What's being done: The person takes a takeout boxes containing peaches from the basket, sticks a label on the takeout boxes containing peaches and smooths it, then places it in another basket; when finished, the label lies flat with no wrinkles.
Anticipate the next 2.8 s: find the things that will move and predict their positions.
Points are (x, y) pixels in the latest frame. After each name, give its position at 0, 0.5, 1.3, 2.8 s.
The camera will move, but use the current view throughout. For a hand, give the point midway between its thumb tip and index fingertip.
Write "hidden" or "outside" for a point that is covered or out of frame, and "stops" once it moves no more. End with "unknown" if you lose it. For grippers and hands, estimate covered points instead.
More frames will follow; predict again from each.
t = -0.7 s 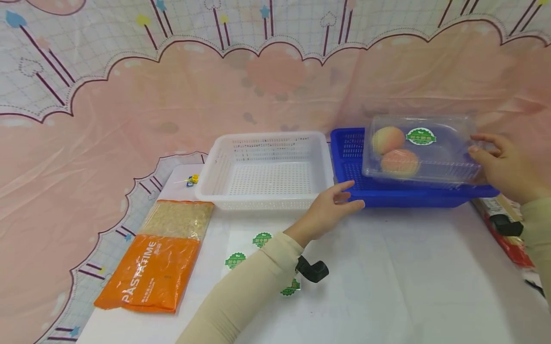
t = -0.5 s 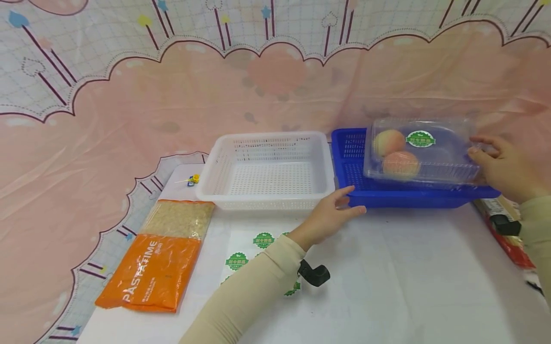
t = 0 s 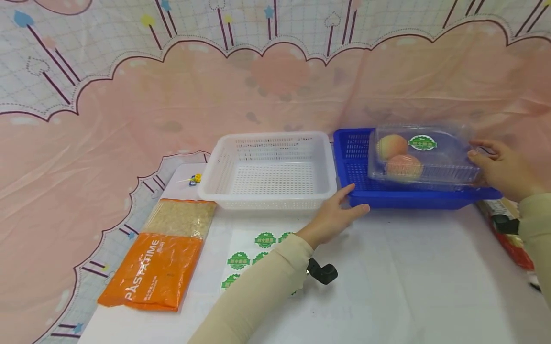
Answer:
clear plastic takeout box of peaches with green label: (424, 156) (421, 159) (417, 162) (401, 162)
left hand: (355, 194) (360, 189) (351, 177) (352, 178)
right hand: (462, 148) (459, 152) (455, 152) (431, 157)

